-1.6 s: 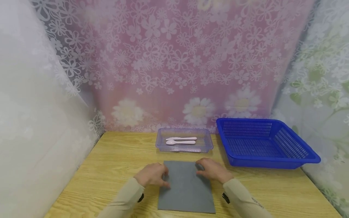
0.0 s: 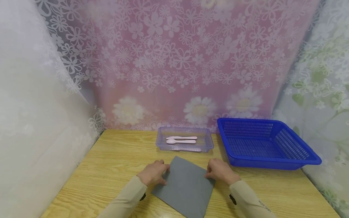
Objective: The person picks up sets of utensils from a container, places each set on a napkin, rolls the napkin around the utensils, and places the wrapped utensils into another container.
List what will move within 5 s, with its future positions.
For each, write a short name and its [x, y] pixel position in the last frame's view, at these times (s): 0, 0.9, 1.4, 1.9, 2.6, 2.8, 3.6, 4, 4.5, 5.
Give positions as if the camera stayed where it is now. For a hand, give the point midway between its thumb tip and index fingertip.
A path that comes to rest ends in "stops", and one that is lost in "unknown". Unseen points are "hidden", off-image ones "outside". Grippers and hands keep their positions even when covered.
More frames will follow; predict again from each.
left hand: [171, 178] [173, 174] [173, 175] [173, 174] [172, 152] [170, 149] stops
right hand: [210, 177] [216, 184] [216, 185] [216, 183] [199, 158] [197, 154] [195, 146] [195, 148] [189, 147] [187, 145]

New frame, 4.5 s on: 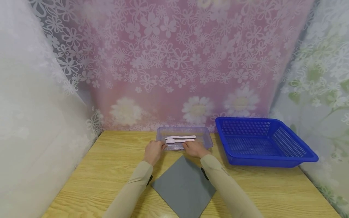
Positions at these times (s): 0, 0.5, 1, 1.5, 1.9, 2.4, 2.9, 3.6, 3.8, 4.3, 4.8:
pale pink plastic fork: [183, 148] [183, 148] [183, 147] [187, 137] [188, 129] [189, 140] [189, 158] [190, 167] [189, 167] [186, 168] [184, 168]
left hand: [169, 147] [169, 147] [169, 147] [169, 146] [169, 146] [170, 144] [173, 155] [177, 174] [175, 178] stops
right hand: [187, 147] [186, 145] [186, 145] [190, 139] [189, 130] [190, 141] [189, 156] [190, 164] [190, 164] [188, 165] [186, 165]

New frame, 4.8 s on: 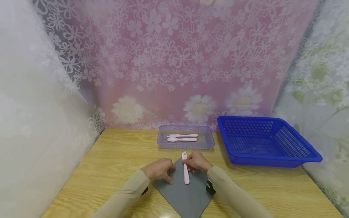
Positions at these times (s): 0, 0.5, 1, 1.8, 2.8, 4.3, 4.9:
left hand: [177, 178] [177, 178] [177, 178] [177, 178] [171, 149] [171, 145] [170, 145]
right hand: [187, 164] [188, 165] [188, 166] [189, 165] [191, 145] [187, 143] [187, 142]

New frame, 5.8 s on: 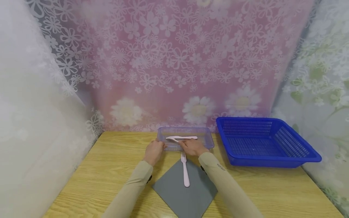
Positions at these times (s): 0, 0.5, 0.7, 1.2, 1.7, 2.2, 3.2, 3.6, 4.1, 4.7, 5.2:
pale pink plastic spoon: [180, 142] [180, 142] [181, 138] [186, 129] [191, 128] [187, 147] [192, 165] [192, 169] stops
left hand: [169, 147] [169, 147] [169, 147] [169, 147] [170, 147] [168, 145] [178, 169] [179, 176] [180, 180] stops
right hand: [183, 143] [183, 144] [183, 142] [187, 133] [192, 130] [188, 148] [192, 166] [193, 169] stops

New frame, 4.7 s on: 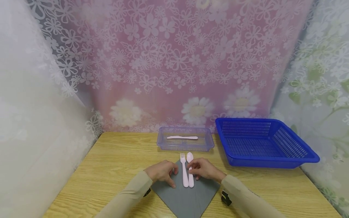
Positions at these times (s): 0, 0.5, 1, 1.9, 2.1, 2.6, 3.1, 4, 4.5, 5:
left hand: [179, 180] [179, 180] [179, 180] [179, 175] [178, 172] [171, 149] [170, 144] stops
right hand: [191, 170] [191, 169] [191, 168] [188, 159] [186, 154] [186, 142] [188, 141] [190, 141] [185, 139] unknown

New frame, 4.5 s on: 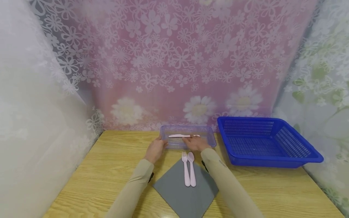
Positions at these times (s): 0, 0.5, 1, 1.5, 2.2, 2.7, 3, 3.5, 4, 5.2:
pale pink plastic knife: [184, 136] [184, 136] [185, 137] [185, 138] [189, 130] [187, 133] [187, 139] [185, 149] [182, 165] [180, 169]
left hand: [171, 144] [171, 143] [171, 144] [171, 145] [171, 145] [171, 144] [172, 142] [175, 158] [178, 173] [179, 183]

